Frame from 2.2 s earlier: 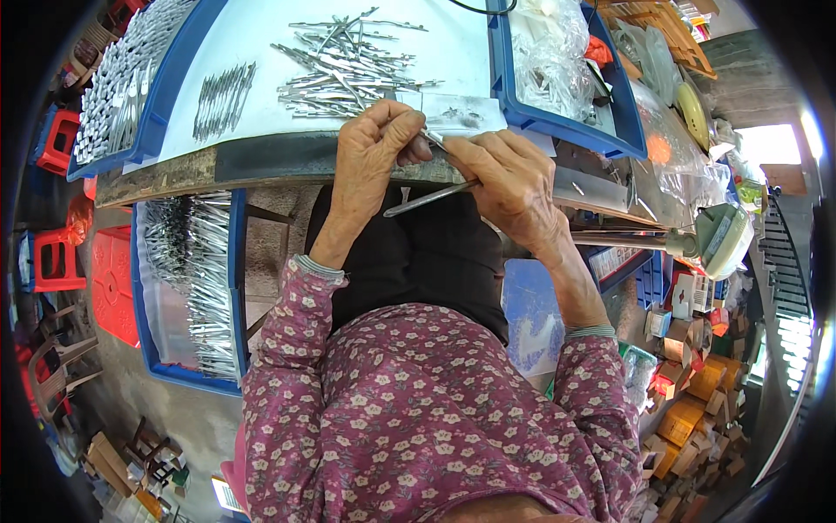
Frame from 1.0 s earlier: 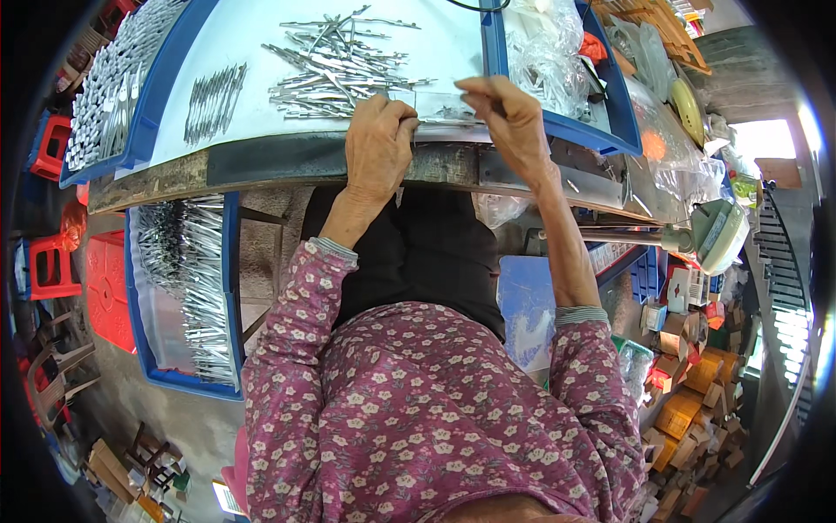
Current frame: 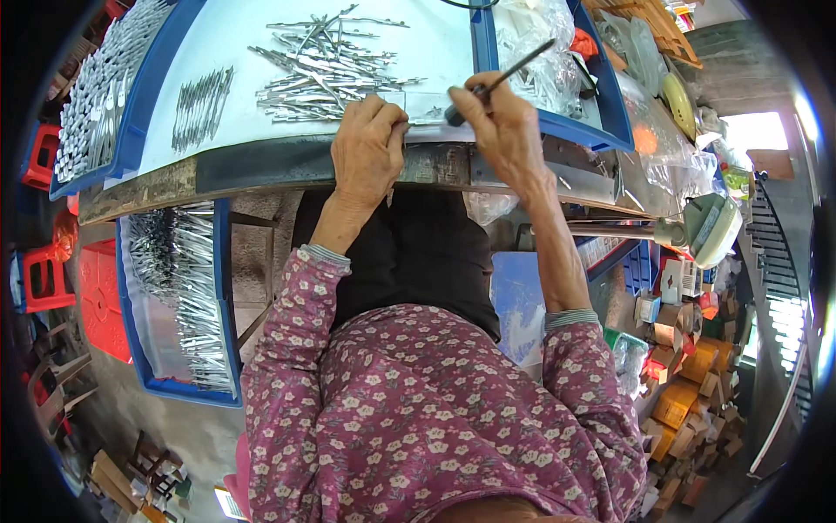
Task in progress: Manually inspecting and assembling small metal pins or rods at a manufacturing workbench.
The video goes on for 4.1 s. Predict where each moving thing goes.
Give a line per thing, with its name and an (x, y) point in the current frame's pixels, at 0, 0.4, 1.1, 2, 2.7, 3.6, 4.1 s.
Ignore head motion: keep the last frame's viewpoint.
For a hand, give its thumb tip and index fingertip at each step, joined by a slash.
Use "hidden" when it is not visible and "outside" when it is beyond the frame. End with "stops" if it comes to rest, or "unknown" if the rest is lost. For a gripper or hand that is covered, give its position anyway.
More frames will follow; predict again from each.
dark-handled metal hand tool: (494, 85) (502, 88) (524, 62) (515, 66) (545, 63) (554, 65) (540, 71)
thin silver metal rod: (419, 124) (419, 119) (437, 123) (207, 118) hidden hidden hidden
small white plastic sleeve: hidden hidden hidden hidden hidden (531, 67) (503, 97)
left hand: (404, 125)/(401, 122) (398, 125)/(397, 122) (415, 125)/(416, 118) (209, 124)/(206, 126) (238, 101)/(241, 95) (284, 105)/(279, 98) (278, 100)/(278, 93)
right hand: (455, 96)/(472, 89) (466, 99)/(481, 101) (538, 81)/(534, 73) (524, 88)/(528, 84) (543, 81)/(552, 82) (531, 79)/(530, 66) (509, 83)/(505, 72)

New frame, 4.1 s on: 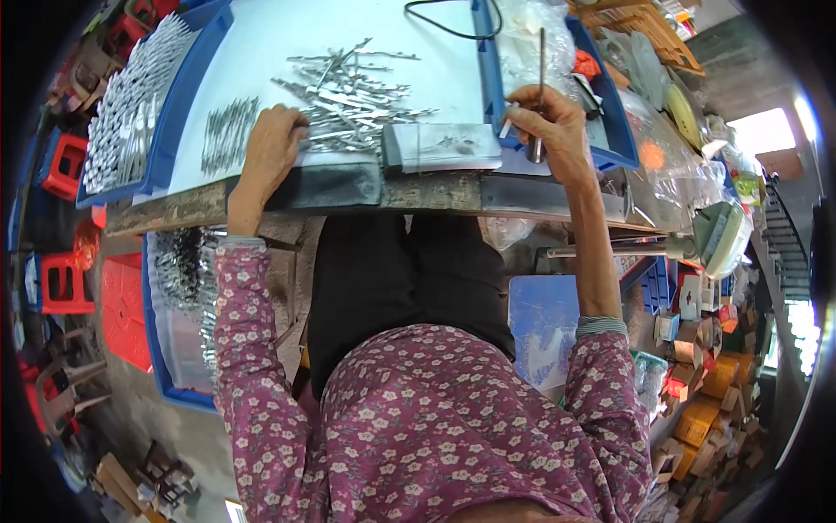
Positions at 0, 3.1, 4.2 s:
dark-handled metal hand tool: (539, 98) (483, 119) (562, 143)
left hand: (302, 131)/(301, 125) (423, 154)/(422, 149) (423, 154)/(423, 146)
right hand: (512, 112)/(508, 101) (452, 138)/(464, 127) (530, 137)/(534, 140)

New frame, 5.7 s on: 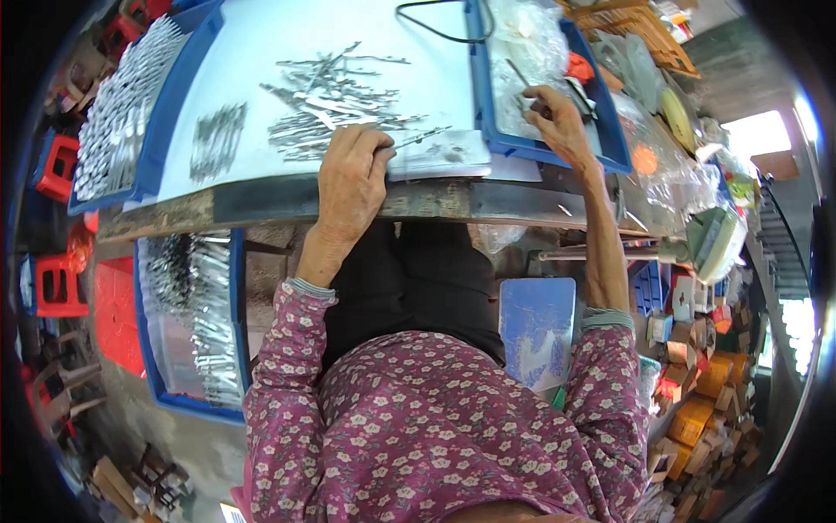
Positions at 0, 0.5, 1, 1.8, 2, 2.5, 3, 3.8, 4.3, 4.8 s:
dark-handled metal hand tool: (532, 90) (534, 101) (530, 103) (519, 108) (519, 108) (515, 109) (514, 105) (496, 110) stops
thin silver metal rod: (405, 144) (227, 148) hidden hidden hidden hidden hidden hidden hidden hidden
bundle of aligned silver rods: (217, 141) (217, 141) (217, 141) (218, 133) (219, 131) (222, 138) (224, 133) (229, 135) (233, 131) (235, 129)
left hand: (388, 149)/(387, 143) (231, 152)/(230, 151) (223, 140)/(219, 140) (253, 130)/(214, 114) (249, 129)/(217, 112) (244, 136)/(234, 105) (243, 127)/(226, 92) (239, 143)/(215, 115) (239, 146)/(210, 118) (239, 144)/(222, 141)
right hand: (527, 115)/(527, 98) (529, 119)/(527, 113) (528, 119)/(524, 114) (522, 123)/(517, 116) (522, 122)/(518, 114) (521, 124)/(519, 116) (519, 121)/(516, 114) (513, 127)/(507, 118) stops

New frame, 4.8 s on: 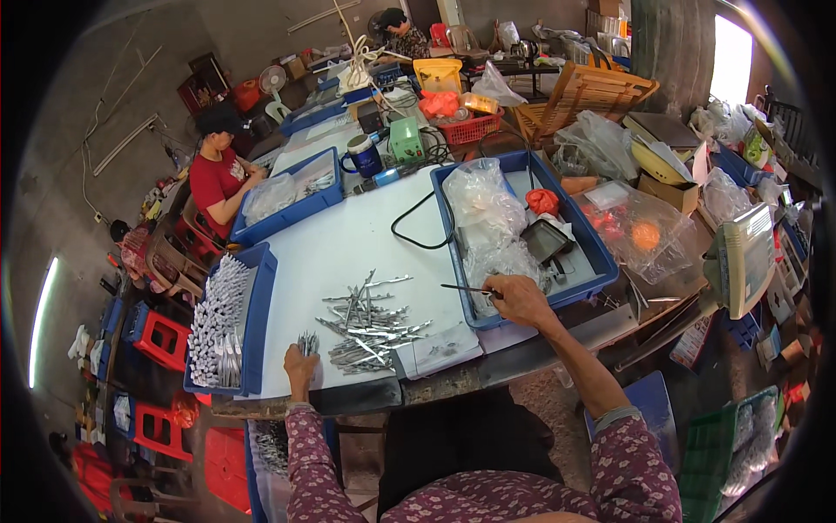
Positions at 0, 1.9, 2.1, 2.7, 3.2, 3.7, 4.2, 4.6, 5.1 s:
dark-handled metal hand tool: (477, 290) (502, 274) (500, 272) (503, 271) (503, 270) (503, 269) (505, 269) (506, 270) (513, 259)
bundle of aligned silver rods: (307, 349) (293, 363) (287, 360) (301, 359) (302, 364) (309, 350) (319, 345) (329, 343) (307, 344)
left hand: (315, 356)/(301, 354) (287, 360)/(285, 353) (289, 350)/(281, 345) (314, 354)/(298, 345) (316, 358)/(302, 349) (325, 343)/(315, 344) (335, 348)/(323, 339) (346, 344)/(333, 334) (317, 336)/(310, 335)
right hand: (496, 296)/(491, 294) (507, 286)/(500, 282) (509, 285)/(504, 281) (510, 285)/(505, 281) (511, 285)/(505, 282) (510, 284)/(505, 282) (511, 284)/(507, 281) (512, 285)/(507, 281) (520, 274)/(513, 269)

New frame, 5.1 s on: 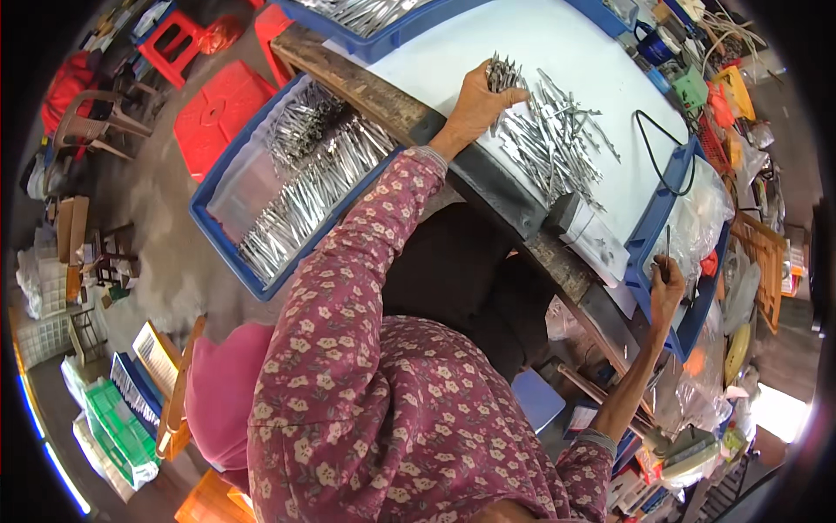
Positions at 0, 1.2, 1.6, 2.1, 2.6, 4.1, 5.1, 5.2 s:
dark-handled metal hand tool: (666, 256) (668, 261) (669, 266) (666, 263) (666, 258) (650, 250) (647, 243) (646, 242)
bundle of aligned silver rods: (504, 85) (228, 241) (228, 247) (237, 249) (250, 241) hidden hidden hidden
left hand: (532, 95)/(518, 83) (242, 230)/(234, 234) (242, 237)/(239, 242) (251, 239)/(237, 249) (261, 234)/(247, 246) (250, 233)/(241, 225) (439, 246)/(442, 224) (442, 258)/(448, 233)

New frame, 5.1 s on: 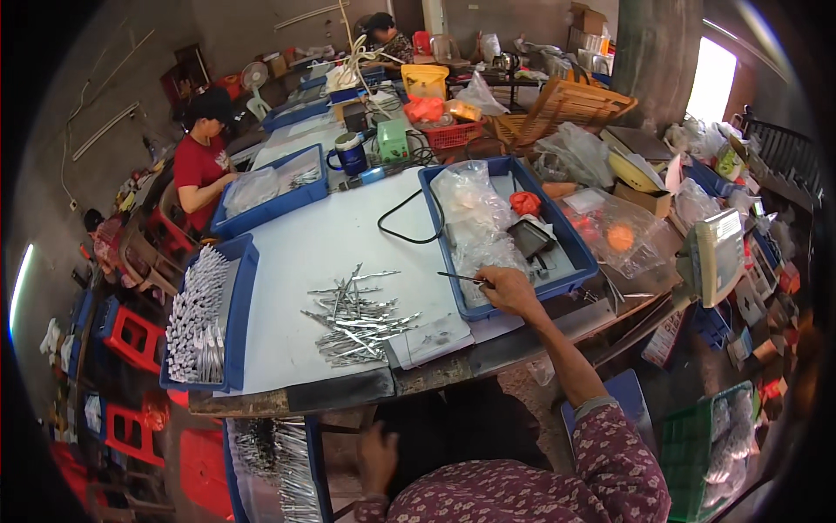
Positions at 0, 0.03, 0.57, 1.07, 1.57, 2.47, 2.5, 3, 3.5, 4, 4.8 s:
dark-handled metal hand tool: (470, 278) (470, 279) (477, 269) (489, 327) (487, 408) (481, 411) stops
left hand: (390, 437)/(377, 425) (403, 440)/(388, 424) (417, 442)/(408, 425) (415, 433)/(410, 421) (422, 432)/(422, 422) (430, 430)/(431, 422) stops
right hand: (485, 288)/(482, 280) (484, 288)/(481, 280) (490, 280)/(482, 265) (489, 326)/(485, 311) (492, 410)/(487, 396) (488, 411)/(486, 405) stops

